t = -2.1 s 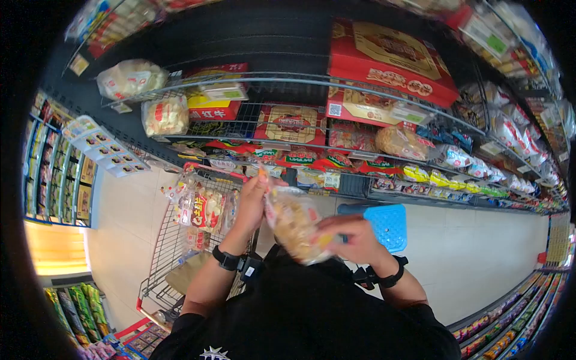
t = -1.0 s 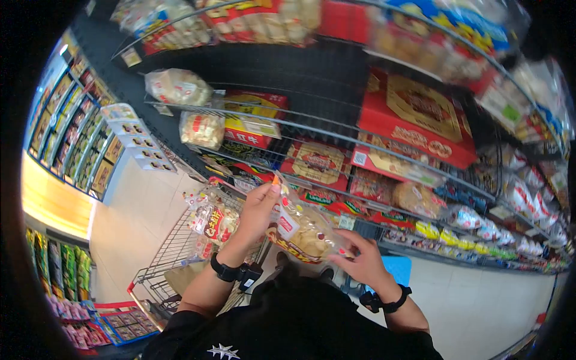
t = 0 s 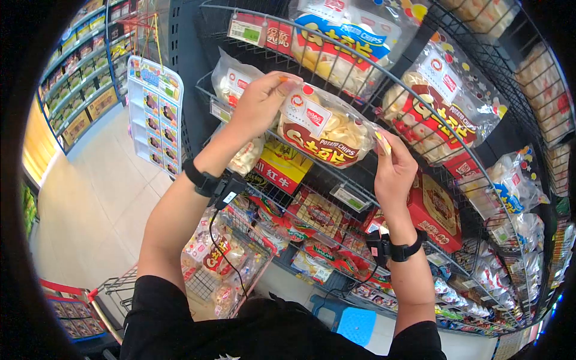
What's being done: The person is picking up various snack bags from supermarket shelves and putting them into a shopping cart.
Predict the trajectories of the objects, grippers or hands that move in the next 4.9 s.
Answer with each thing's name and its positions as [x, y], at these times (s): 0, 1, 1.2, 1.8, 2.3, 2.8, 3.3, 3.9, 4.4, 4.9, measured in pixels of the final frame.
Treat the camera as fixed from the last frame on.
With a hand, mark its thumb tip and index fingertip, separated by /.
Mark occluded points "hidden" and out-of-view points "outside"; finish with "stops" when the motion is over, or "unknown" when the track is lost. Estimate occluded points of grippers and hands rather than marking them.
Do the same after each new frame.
brown-label potato chip bag: [326, 129] [310, 135] stops
blue-label potato chip bag: [248, 264] [248, 264] [248, 264] [248, 264] [248, 264] [248, 264] [247, 268] [257, 278] [389, 309] [408, 316]
left hand: [292, 77]/[299, 79] [301, 122]/[299, 103] outside [378, 357]/[374, 354] [234, 278]/[232, 273] [244, 292]/[237, 281] [238, 285]/[237, 280] [244, 270]/[248, 267] [378, 294]/[372, 294] [412, 295]/[410, 289]
right hand: [381, 138]/[378, 128] [379, 170]/[382, 161] [450, 333]/[458, 317] [461, 296]/[453, 293] [346, 294]/[340, 295] [313, 295]/[307, 295] [307, 299]/[303, 300] [333, 303]/[328, 303] [400, 312]/[402, 298] [419, 313]/[411, 311]

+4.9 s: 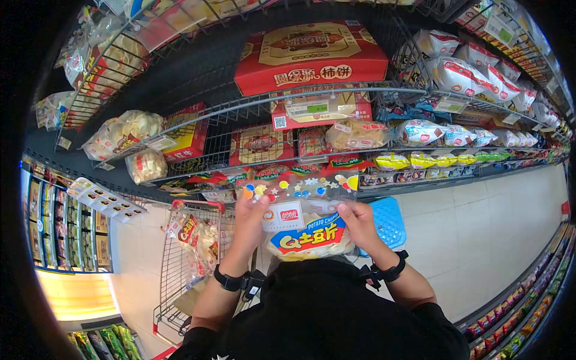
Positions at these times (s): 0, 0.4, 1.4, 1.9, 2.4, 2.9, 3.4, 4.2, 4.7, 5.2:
blue-label potato chip bag: [304, 220] [311, 218] [306, 218] [262, 230] [254, 224] [309, 184] [373, 29] [374, 66] [367, 76] [367, 76]
left hand: [264, 192]/[266, 182] [282, 201]/[288, 203] [269, 201]/[274, 206] [247, 195]/[256, 193] [242, 187]/[248, 185] [267, 161]/[273, 157] outside [339, 53]/[339, 45] [250, 197]/[251, 188] [207, 269]/[208, 265]
right hand: [338, 206]/[329, 205] [346, 199]/[338, 197] [337, 198]/[333, 200] [320, 257]/[311, 255] [329, 220]/[320, 219] [353, 186]/[355, 180] [461, 42]/[455, 43] [427, 62]/[422, 59] [383, 142]/[381, 137] [249, 209]/[245, 208]

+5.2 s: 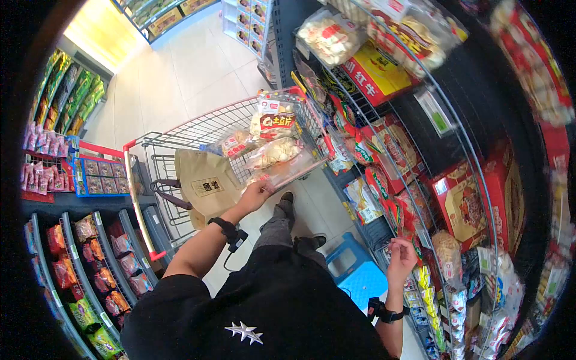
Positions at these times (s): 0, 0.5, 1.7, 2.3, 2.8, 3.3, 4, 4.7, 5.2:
frosted bag of white chips: [286, 173] [291, 161] [289, 137] [311, 167] [348, 188] [342, 185] [352, 184] [402, 209] [411, 180]
left hand: [267, 191]/[272, 188] [268, 184]/[273, 168] [271, 140]/[269, 139] [322, 121]/[325, 132] [345, 146]/[345, 152] [338, 142]/[338, 153] [349, 144]/[346, 153] [411, 155]/[405, 168] [416, 139]/[407, 146]
right hand: [395, 242]/[395, 239] [357, 201]/[355, 199] [340, 187]/[342, 181] [340, 185]/[343, 181] [390, 191]/[376, 191] [388, 192]/[370, 199] [370, 215]/[367, 213] [414, 240]/[409, 240] [410, 209]/[423, 191]

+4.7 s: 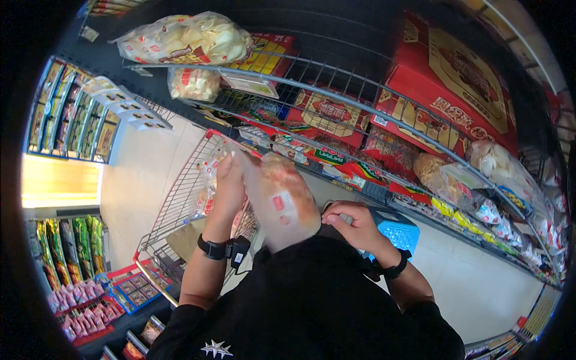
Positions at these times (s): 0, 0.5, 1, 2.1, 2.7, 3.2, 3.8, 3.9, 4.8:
frosted bag of white chips: [281, 200] [275, 163] [194, 112] [207, 89] [221, 88] [227, 90] stops
clear bag of golden snacks: hidden hidden hidden [236, 225] [236, 225] [236, 225] [233, 225] [239, 227] [187, 173]
left hand: [237, 155]/[247, 167] [235, 135]/[246, 141] [172, 88]/[183, 89] [191, 89]/[189, 77] [212, 206]/[215, 209] [234, 238]/[234, 242] [236, 245]/[235, 249] [240, 245]/[240, 248] [164, 186]/[168, 180]
right hand: [329, 215]/[326, 217] [308, 186]/[314, 156] [233, 126]/[239, 127] [228, 97]/[232, 97] [233, 114]/[248, 99] [239, 111]/[249, 98] [249, 120]/[255, 112] [256, 129]/[258, 122] [353, 213]/[354, 208]

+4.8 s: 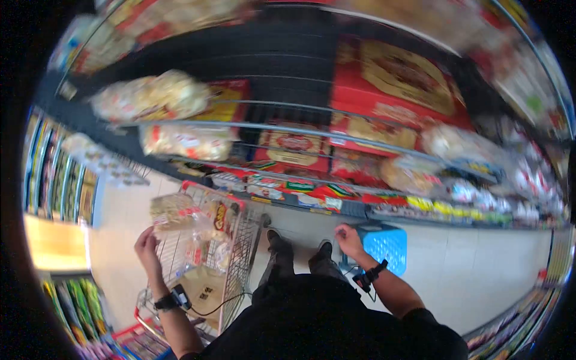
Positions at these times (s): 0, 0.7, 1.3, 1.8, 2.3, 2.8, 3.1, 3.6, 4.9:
clear bag of golden snacks: [178, 214] [361, 266] [379, 254] [379, 259] [370, 257] [365, 257] [354, 257] [355, 272] [374, 171]
left hand: [158, 227]/[161, 221] [355, 251]/[356, 242] [380, 247]/[380, 236] [382, 262]/[379, 231] [372, 240]/[366, 240] [365, 246]/[362, 243] [352, 224]/[352, 224] [362, 237]/[359, 242] [366, 165]/[372, 159]
right hand: [339, 235]/[339, 231] [379, 284]/[381, 253] [414, 261]/[412, 252] [419, 245]/[406, 246] [419, 253]/[413, 246] [408, 252]/[400, 248] [399, 268]/[391, 263] [404, 314]/[396, 314] [414, 179]/[412, 170]

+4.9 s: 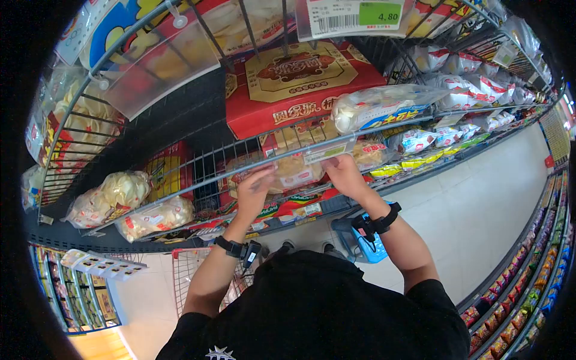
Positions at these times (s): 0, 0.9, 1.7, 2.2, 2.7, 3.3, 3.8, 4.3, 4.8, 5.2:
brown-label potato chip bag: [211, 272] [211, 272] [211, 272] [211, 272] [211, 272] [213, 274] [215, 272] [210, 317] [218, 312] [218, 305]
left hand: [271, 177]/[274, 168] [289, 183]/[282, 169] [316, 187]/[318, 175] [260, 309]/[262, 304] unknown
right hand: [324, 161]/[318, 154] [367, 152]/[364, 151] [361, 211]/[357, 209] outside unknown

